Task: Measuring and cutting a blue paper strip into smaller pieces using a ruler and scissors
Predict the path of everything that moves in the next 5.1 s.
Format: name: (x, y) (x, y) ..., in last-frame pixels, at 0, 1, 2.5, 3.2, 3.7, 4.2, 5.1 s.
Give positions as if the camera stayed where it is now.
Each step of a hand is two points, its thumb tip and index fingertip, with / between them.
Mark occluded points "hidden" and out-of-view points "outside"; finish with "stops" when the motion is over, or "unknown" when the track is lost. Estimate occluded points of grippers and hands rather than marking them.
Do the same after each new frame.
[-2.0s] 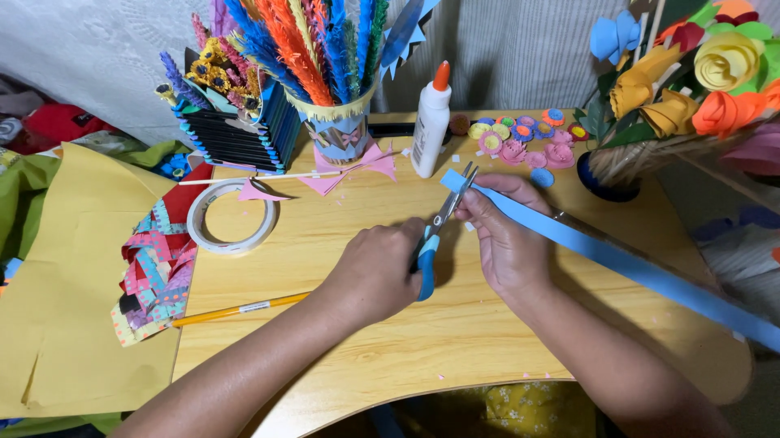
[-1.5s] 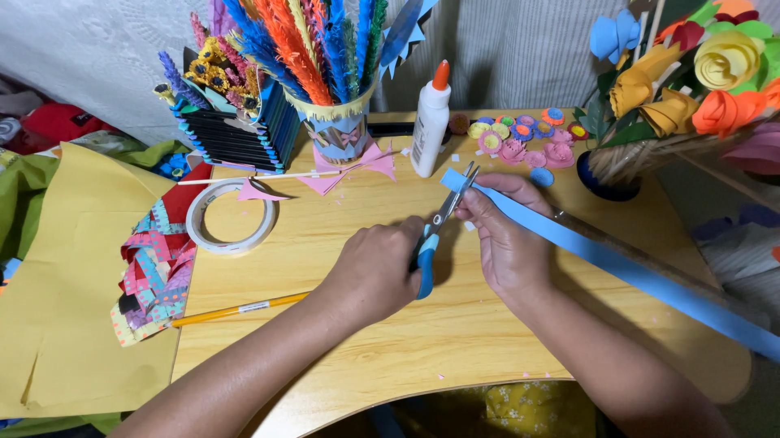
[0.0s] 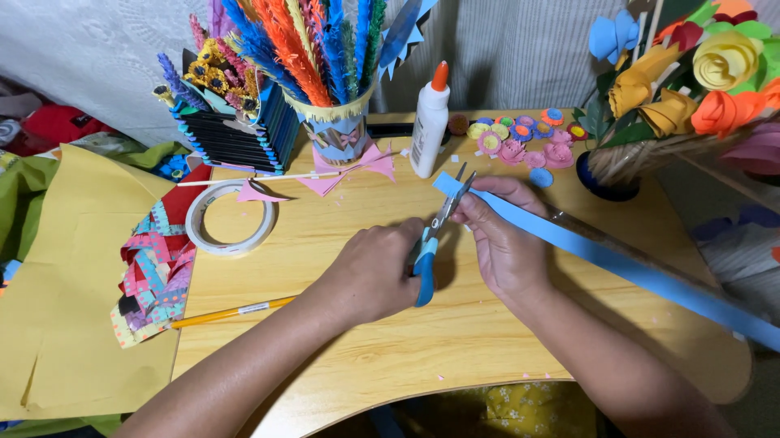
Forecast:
long blue paper strip: (601, 255) (600, 253) (596, 258) (594, 253) (582, 244) stops

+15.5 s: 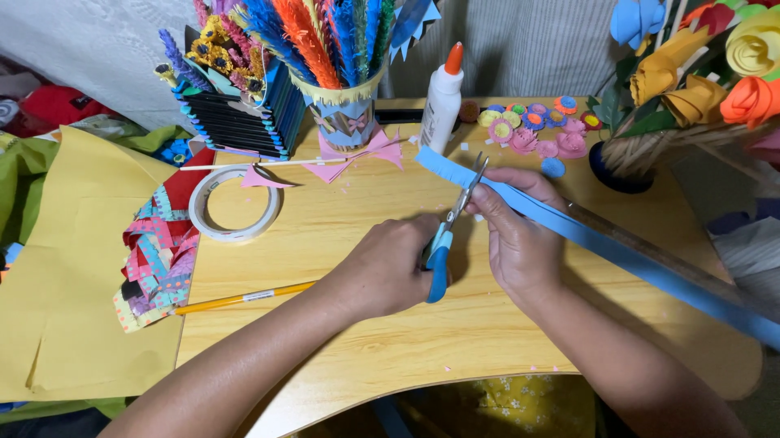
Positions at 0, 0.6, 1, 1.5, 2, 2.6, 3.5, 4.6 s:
blue-handled scissors: (447, 224) (410, 237) (408, 255) (398, 256) (398, 256) (398, 256) (398, 256) (410, 236)
long blue paper strip: (590, 241) (602, 222) (585, 218) (568, 230) (559, 219) (560, 232) (564, 245) (593, 231)
left hand: (441, 263)/(441, 256) (368, 268)/(374, 234) (371, 279)/(369, 255) (413, 211)/(412, 185) (422, 223)/(428, 212) (421, 220)/(428, 211) (399, 205)/(396, 189) (374, 264)/(368, 258)
right hand: (475, 187)/(488, 171) (497, 177)/(498, 162) (481, 189)/(483, 172) (452, 215)/(459, 191) (451, 214)/(449, 196) (457, 215)/(443, 196) (453, 204)/(453, 187) (482, 183)/(483, 176)

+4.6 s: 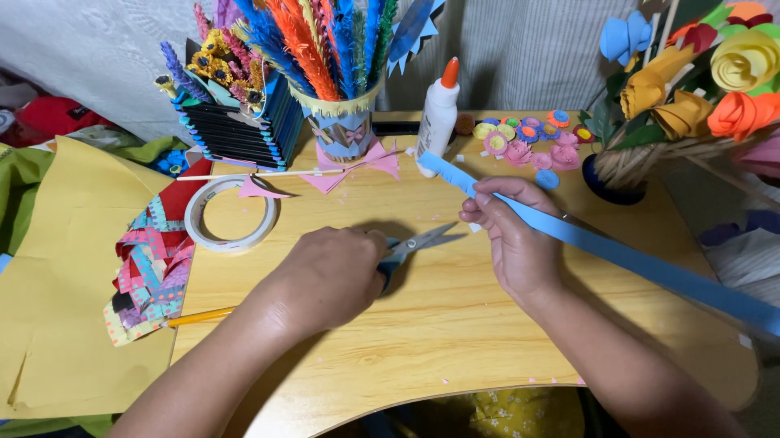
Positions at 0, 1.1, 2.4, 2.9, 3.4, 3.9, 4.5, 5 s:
blue-handled scissors: (407, 247) (438, 235) stops
left hand: (372, 274)/(366, 269) (418, 282)/(421, 263) (423, 276)/(427, 262) stops

